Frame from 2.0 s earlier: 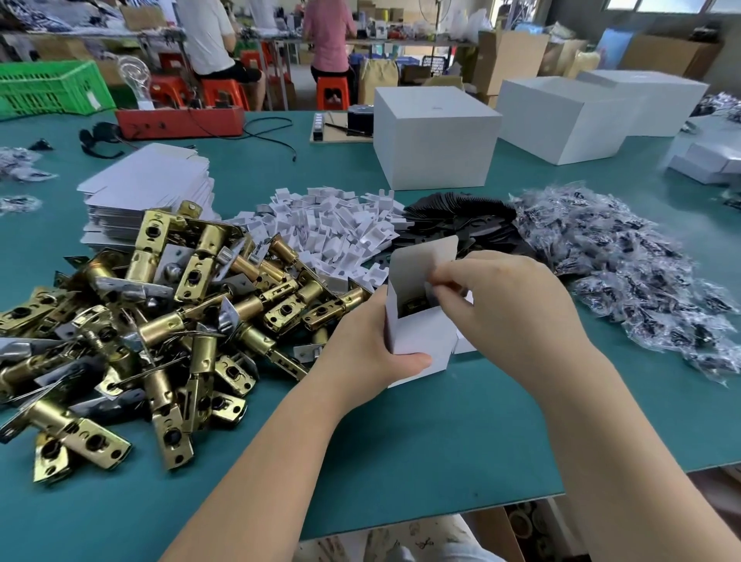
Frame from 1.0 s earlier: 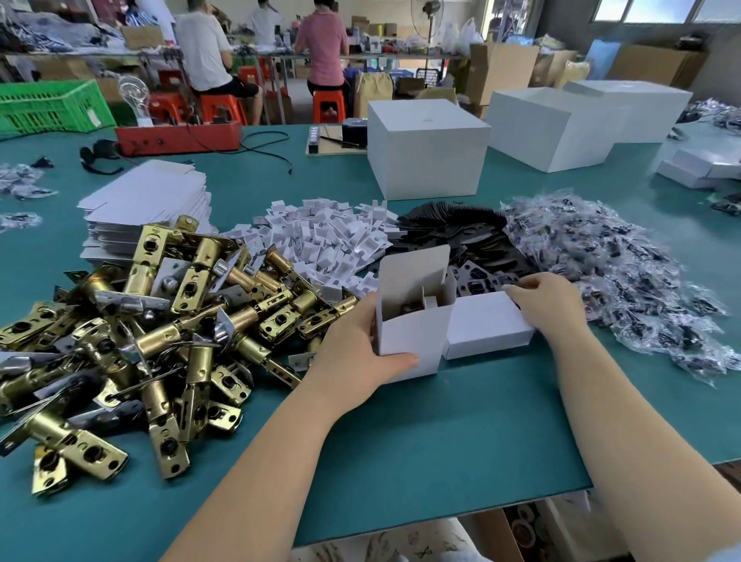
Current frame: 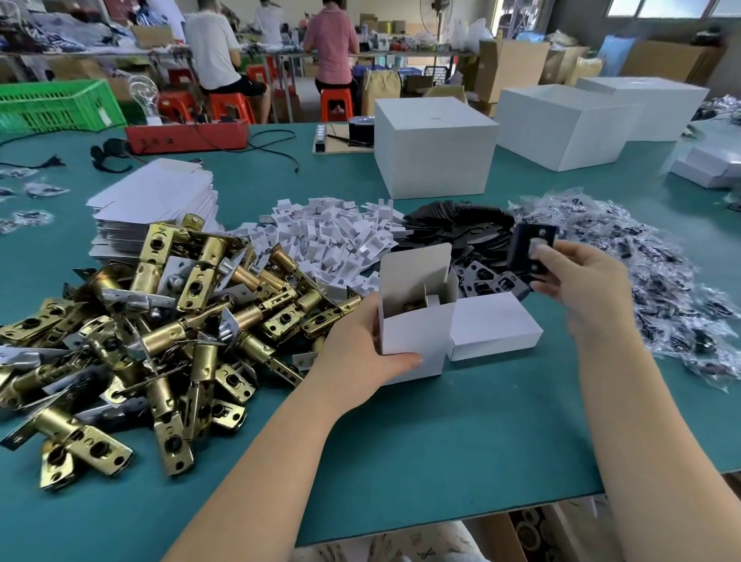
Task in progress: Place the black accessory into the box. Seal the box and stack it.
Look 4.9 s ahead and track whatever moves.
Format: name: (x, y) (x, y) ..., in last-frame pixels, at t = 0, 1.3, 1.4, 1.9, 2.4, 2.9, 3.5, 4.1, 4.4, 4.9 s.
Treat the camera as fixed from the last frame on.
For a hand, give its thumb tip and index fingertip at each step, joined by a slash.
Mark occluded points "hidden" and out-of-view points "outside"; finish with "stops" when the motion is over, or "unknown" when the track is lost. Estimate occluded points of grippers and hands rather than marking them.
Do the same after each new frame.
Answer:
black metal plate: (531, 248) (409, 290) (409, 294) (401, 310) hidden hidden hidden hidden hidden hidden
left hand: (420, 358)/(410, 301) (419, 358)/(405, 309) (421, 359)/(405, 309) (422, 358)/(403, 314) (418, 358)/(411, 306) (422, 340)/(409, 279) (401, 308)/(393, 290) (386, 288)/(400, 279) (387, 287)/(376, 244) (382, 270)/(401, 253)
right hand: (538, 244)/(538, 243) (426, 279)/(417, 282) (425, 284)/(416, 285) (409, 295)/(399, 297) (432, 311)/(434, 305) (451, 282)/(454, 261) (437, 302)/(432, 280) (438, 287)/(412, 285) (432, 281)/(421, 297) (424, 281)/(419, 261)

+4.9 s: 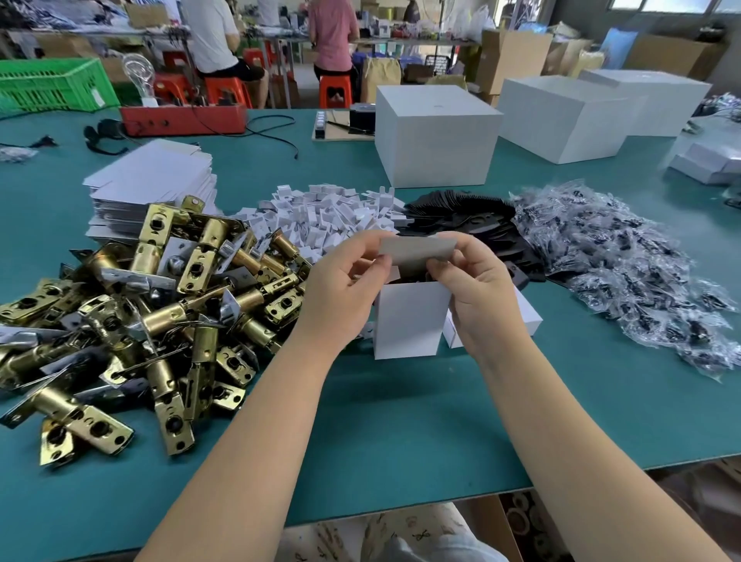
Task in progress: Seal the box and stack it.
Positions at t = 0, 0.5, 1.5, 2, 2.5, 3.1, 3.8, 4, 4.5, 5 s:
small white cardboard box: (411, 309) (410, 315) (408, 316) (407, 319) (406, 318) (396, 309) (452, 280) (472, 281) (484, 292) (487, 294)
left hand: (385, 255)/(405, 237) (404, 276)/(405, 255) (400, 267)/(412, 257) (394, 285)/(406, 264) (393, 288)/(394, 278) (429, 270)/(394, 268) (423, 270)/(425, 270) (478, 287)/(411, 255) (490, 316)/(429, 265) (480, 332)/(452, 283)
right hand: (427, 266)/(423, 245) (432, 282)/(418, 279) (424, 275)/(420, 262) (425, 293)/(419, 271) (423, 294)/(418, 270) (395, 311)/(423, 256) (481, 262)/(473, 256) (515, 260)/(513, 243) (522, 268)/(521, 254) (525, 272)/(523, 262)

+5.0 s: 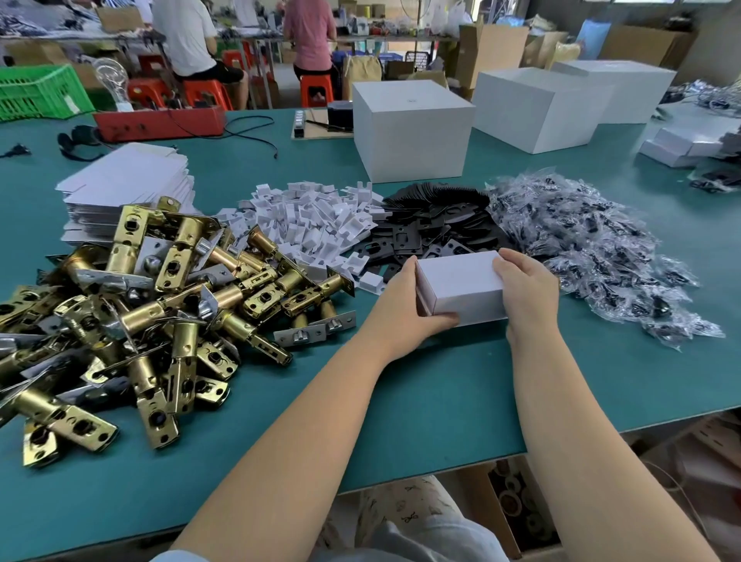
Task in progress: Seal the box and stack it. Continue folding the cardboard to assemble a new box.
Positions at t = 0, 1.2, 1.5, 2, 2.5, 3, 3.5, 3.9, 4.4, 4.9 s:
white folding carton blank: hidden hidden hidden hidden hidden hidden (171, 162) (167, 154) (303, 146) (353, 255)
left hand: (456, 316)/(428, 272) (438, 321)/(430, 271) (440, 322)/(431, 276) (364, 230)/(364, 212) (154, 189)/(156, 198) (182, 196)/(122, 185) (165, 185)/(122, 198) (94, 165)/(109, 173) (282, 178)/(281, 175) (320, 281)/(316, 238)
right hand: (497, 257)/(496, 248) (496, 261)/(488, 250) (498, 257)/(491, 249) (380, 282)/(372, 241) (342, 333)/(325, 307) (341, 324)/(327, 300) (344, 325)/(329, 303) (343, 322)/(328, 300) (353, 290)/(347, 266) (378, 282)/(387, 256)

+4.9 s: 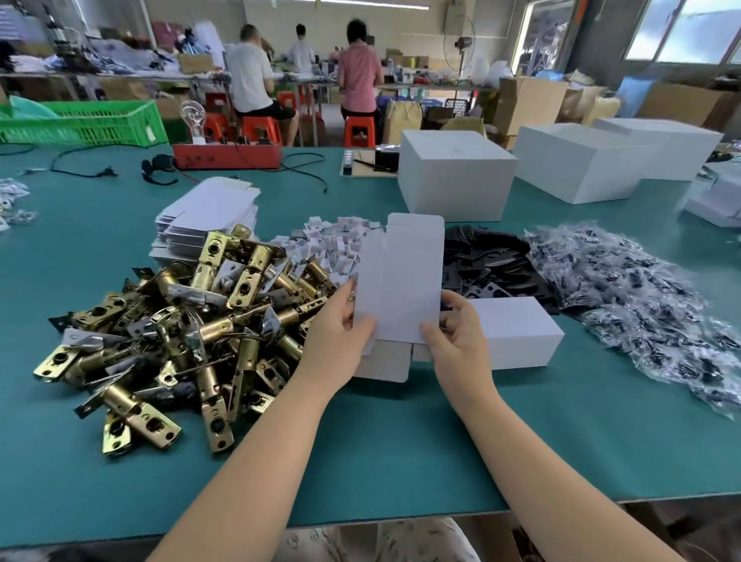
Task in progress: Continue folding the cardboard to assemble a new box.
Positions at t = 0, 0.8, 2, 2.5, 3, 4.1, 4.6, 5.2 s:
white folding carton blank: (402, 292) (426, 315) (434, 278) (389, 287) (421, 318) (420, 333) (413, 346) (440, 309)
left hand: (368, 313)/(368, 273) (414, 365)/(408, 298) (397, 328)/(399, 285) (439, 319)/(372, 273) (449, 339)/(429, 320) (387, 292)/(387, 326) (376, 289)/(380, 329) (395, 304)/(402, 287)
right hand: (422, 319)/(433, 296) (423, 315)/(426, 298) (435, 337)/(440, 275) (424, 361)/(406, 286) (433, 301)/(421, 309) (452, 303)/(455, 334) (440, 311)/(438, 342) (467, 298)/(453, 294)

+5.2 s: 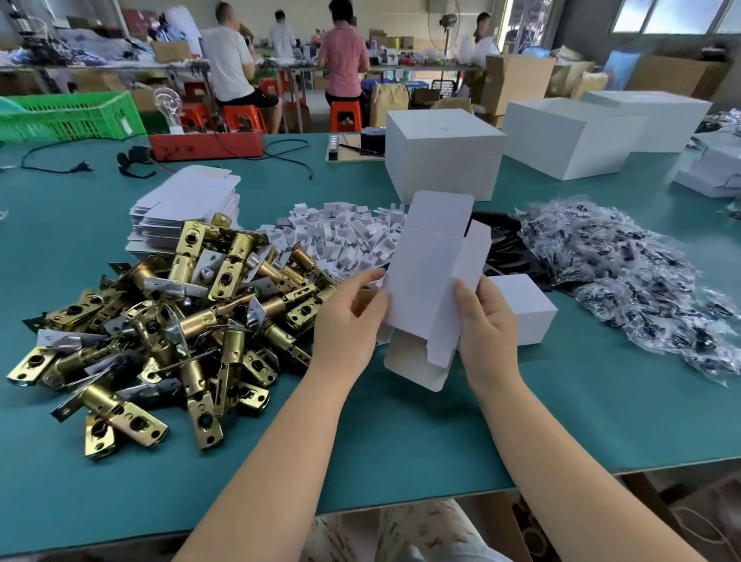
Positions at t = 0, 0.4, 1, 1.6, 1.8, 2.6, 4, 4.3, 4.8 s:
white folding carton blank: (431, 290) (402, 322) (409, 336) (412, 349) (409, 351) (411, 364) (412, 380) stops
left hand: (384, 287)/(392, 270) (424, 294)/(431, 292) (387, 278)/(385, 252) (391, 285)/(404, 288) (391, 287)/(404, 291) (395, 292)/(392, 264) (423, 320)/(403, 277) (424, 316)/(410, 270) (419, 314)/(411, 280)
right hand: (459, 278)/(444, 274) (414, 298)/(437, 265) (424, 313)/(437, 258) (429, 296)/(424, 292) (433, 297)/(426, 302) (433, 301)/(445, 257) (439, 295)/(430, 285) (435, 300)/(426, 294) (425, 299)/(415, 296)

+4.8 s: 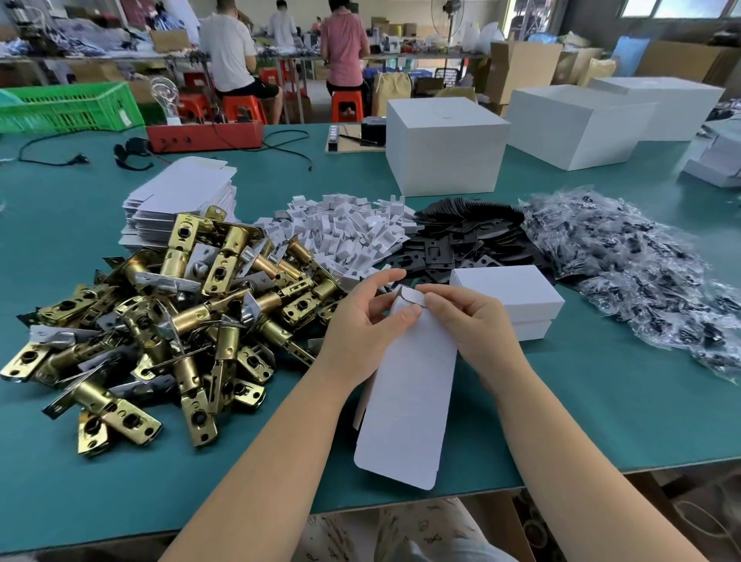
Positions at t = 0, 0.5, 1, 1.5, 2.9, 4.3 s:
white folding carton blank: (406, 379) (404, 377) (399, 375) (405, 375) (419, 262) (402, 278)
left hand: (417, 309)/(410, 273) (414, 308)/(405, 277) (397, 294)/(406, 294) (393, 290)/(401, 282) (448, 298)/(348, 232) (375, 268)/(378, 261)
right hand: (424, 294)/(413, 290) (417, 296)/(410, 294) (416, 296)/(413, 289) (423, 290)/(422, 290) (483, 272)/(485, 238) (458, 267)/(464, 236)

